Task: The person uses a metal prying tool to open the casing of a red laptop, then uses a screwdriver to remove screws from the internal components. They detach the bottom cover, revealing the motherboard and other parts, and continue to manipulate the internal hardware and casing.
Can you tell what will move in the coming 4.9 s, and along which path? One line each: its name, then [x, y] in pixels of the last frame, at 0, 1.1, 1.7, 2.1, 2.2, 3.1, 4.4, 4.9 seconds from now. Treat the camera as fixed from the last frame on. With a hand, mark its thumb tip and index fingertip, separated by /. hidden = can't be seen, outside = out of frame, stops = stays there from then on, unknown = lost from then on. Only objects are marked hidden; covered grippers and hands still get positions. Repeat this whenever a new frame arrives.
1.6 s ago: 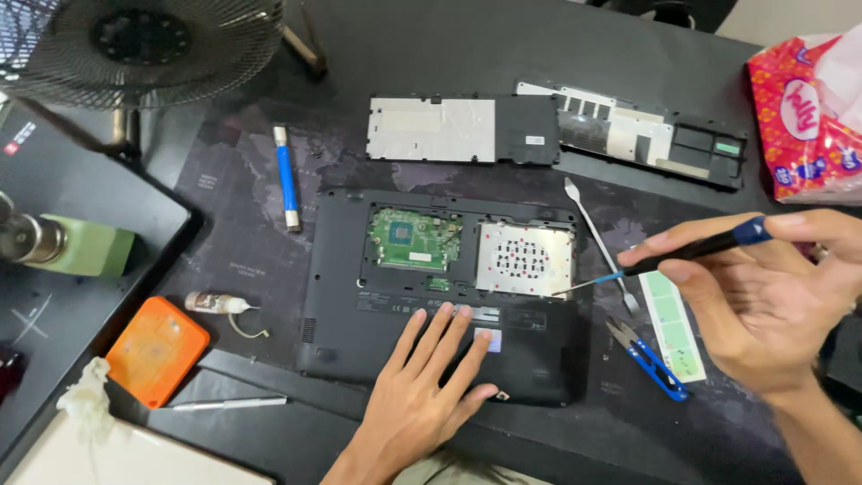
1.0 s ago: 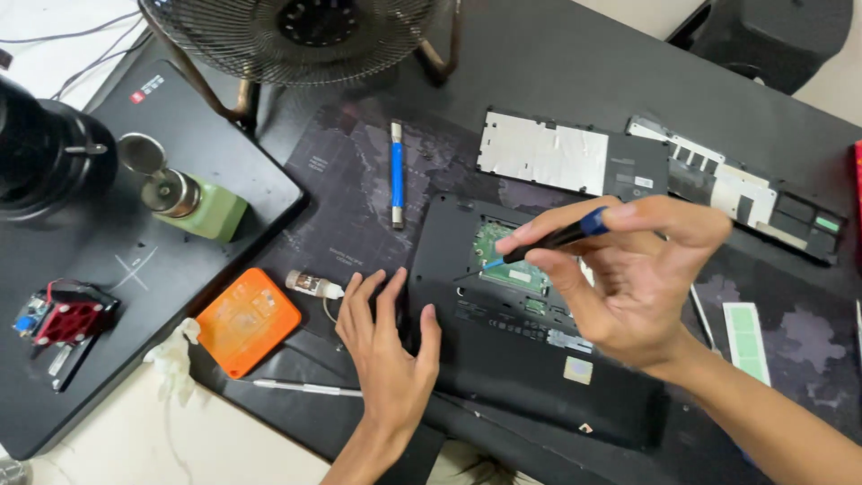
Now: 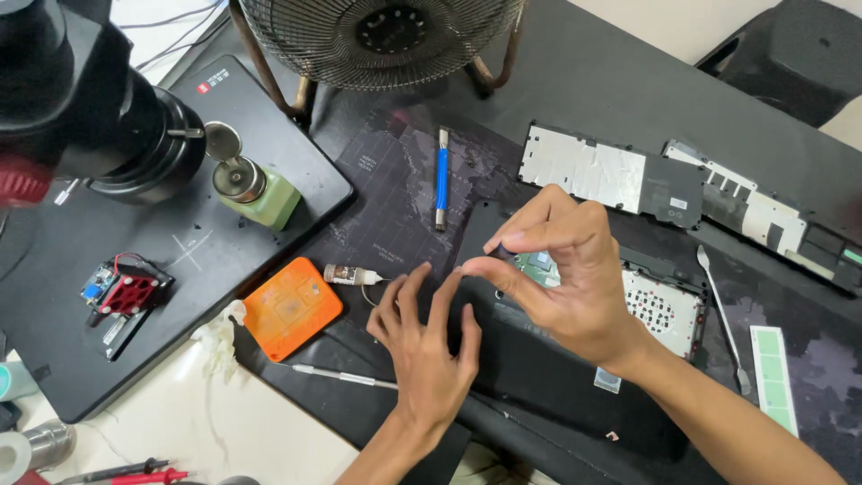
black and blue screwdriver: [496, 257] [481, 174] [489, 193] [512, 184] [514, 180] [535, 205] outside outside
left hand: [467, 311]/[456, 271] [467, 295]/[453, 266] [465, 294]/[452, 265] [464, 292]/[453, 267] [462, 293]/[452, 268] [462, 291]/[453, 267] [473, 165]/[475, 151] [573, 237]/[568, 210]
right hand: [480, 273]/[516, 235] [491, 277]/[512, 241] [488, 269]/[507, 228] [486, 265]/[511, 229] [495, 259]/[505, 225] [498, 255]/[508, 221] outside outside

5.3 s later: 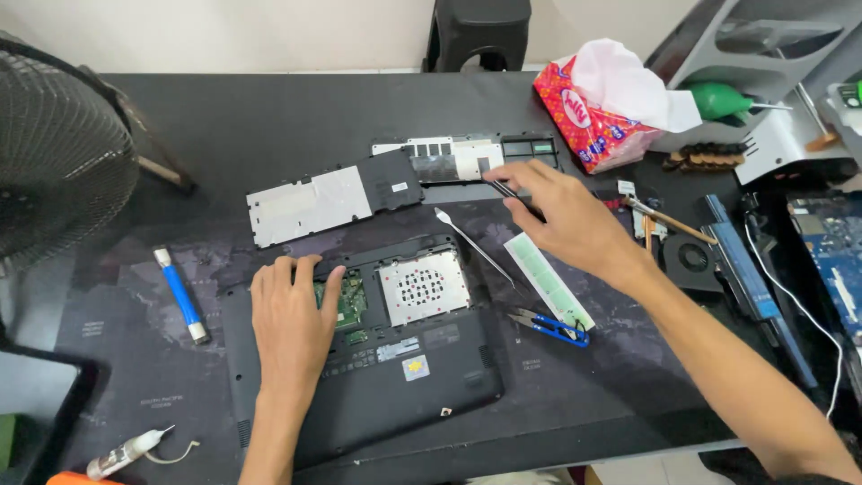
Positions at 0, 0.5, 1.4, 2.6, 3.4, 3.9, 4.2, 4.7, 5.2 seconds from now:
red and black laptop: [361, 348] [361, 355] [358, 358] [323, 399] [332, 401] [329, 404] [328, 401] [326, 402] [334, 407]
black and blue screwdriver: [523, 202] [524, 221] [557, 251] stops
metal prying tool: [475, 248] [475, 248] [496, 267] [594, 271] [710, 375] [657, 401] [693, 295] [630, 398] [695, 366]
left hand: [339, 272]/[314, 260] [333, 261]/[308, 267] [343, 268]/[304, 271] [398, 379]/[452, 356] [446, 405]/[450, 388] [447, 404]/[450, 384] [453, 405]/[453, 389] [451, 398]/[452, 383] [433, 397]/[444, 384]
right hand: [502, 205]/[487, 171] [521, 252]/[514, 232] [508, 288]/[497, 258] [517, 269]/[513, 258] [598, 358]/[611, 344] [578, 367]/[596, 356] [586, 345]/[591, 335] [572, 374]/[593, 360] [624, 346]/[633, 343]

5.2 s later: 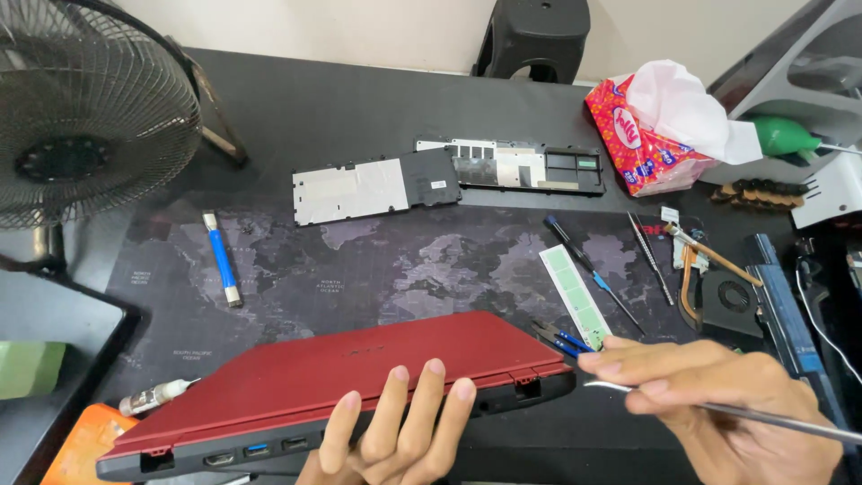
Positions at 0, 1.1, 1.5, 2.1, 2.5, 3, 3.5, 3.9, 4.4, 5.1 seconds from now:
red and black laptop: [350, 388] [352, 397] [356, 393] [361, 394] [357, 396] [362, 396] [368, 378] [383, 338] [375, 343] [374, 345]
metal prying tool: [727, 410] [568, 457] [627, 401] [541, 459] [520, 457] [507, 469] [549, 424] [549, 391] [519, 413] [478, 412]
left hand: [447, 395]/[461, 384] [400, 427]/[406, 419] [412, 436]/[414, 414] [387, 437]/[396, 425] [358, 433]/[355, 428] [353, 441]/[348, 433] [346, 409]/[356, 391] [362, 381]/[372, 359] [318, 395]/[342, 391] [343, 397]/[337, 396]
right hand: [652, 376]/[663, 375] [535, 451]/[528, 427] [526, 403]/[524, 397] [488, 415]/[496, 409] [479, 414]/[476, 412] [445, 431]/[441, 428] [447, 385]/[444, 381] [452, 347]/[451, 343] [439, 369]/[438, 370] [442, 379]/[435, 381]

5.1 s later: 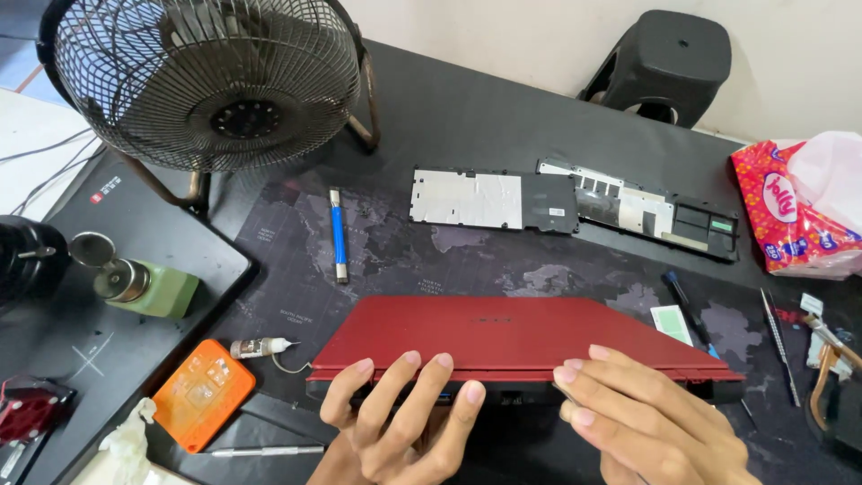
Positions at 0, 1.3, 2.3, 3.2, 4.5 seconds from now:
red and black laptop: [509, 350] [508, 259] [520, 232] [517, 362] [492, 384]
black and blue screwdriver: [696, 325] [696, 325] [696, 325] [696, 325] [739, 265]
metal prying tool: [626, 442] [730, 185] [694, 279] [729, 355] [616, 297]
left hand: [467, 392]/[472, 390] [470, 251]/[462, 218] [478, 201]/[471, 174] [482, 284]/[472, 255] [455, 305]/[450, 282]
right hand: [580, 400]/[587, 400] [566, 203]/[572, 194] [626, 295]/[616, 295] [662, 385]/[651, 383] [705, 293]/[711, 264]

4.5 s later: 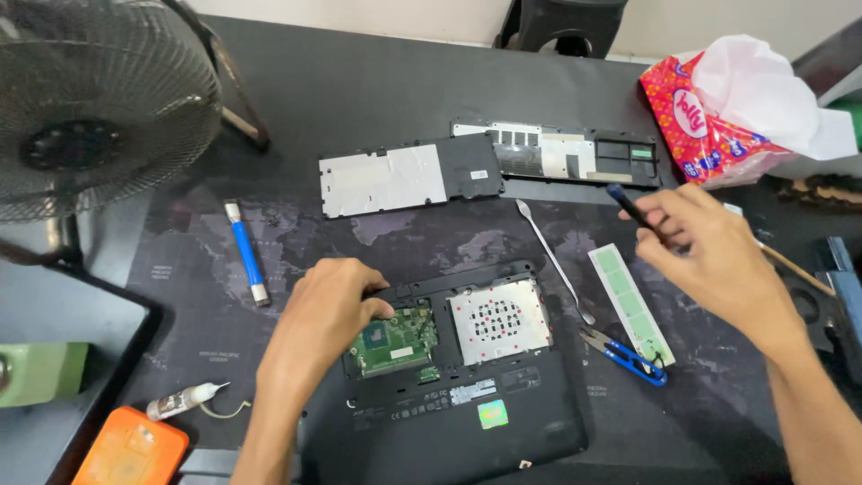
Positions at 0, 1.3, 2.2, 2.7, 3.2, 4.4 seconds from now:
black and blue screwdriver: [655, 229] [386, 271] [417, 249] [422, 260] [422, 258] [400, 282]
left hand: [388, 308]/[380, 282] [421, 283]/[429, 265] [439, 278]/[436, 260] [441, 282]/[418, 268] [447, 296]/[427, 261] [450, 300]/[430, 265]
right hand: [638, 242]/[641, 210] [420, 268]/[447, 222] [435, 276]/[457, 238] [436, 281]/[461, 248] [440, 265]/[449, 238] [430, 274]/[443, 239]

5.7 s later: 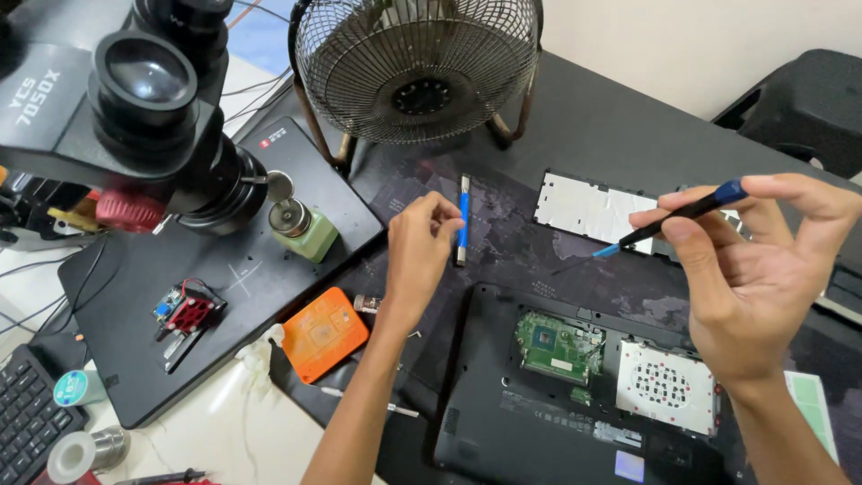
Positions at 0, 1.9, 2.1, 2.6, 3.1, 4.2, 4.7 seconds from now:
red and black laptop: [593, 401] [583, 406] [583, 404] [596, 382] [627, 335] [617, 407] [612, 407]
black and blue screwdriver: [652, 228] outside outside outside stops
metal prying tool: hidden [740, 354] [740, 354] [746, 345] [761, 326] outside outside
left hand: [459, 219]/[452, 214] [575, 317]/[561, 299] [576, 314]/[559, 300] [576, 298]/[567, 279] [595, 329]/[581, 295] [584, 419]/[588, 416] [577, 423]/[581, 422]
right hand: [678, 218]/[751, 192] outside [846, 395]/outside [765, 387]/[775, 345] [790, 383]/[799, 364] outside outside

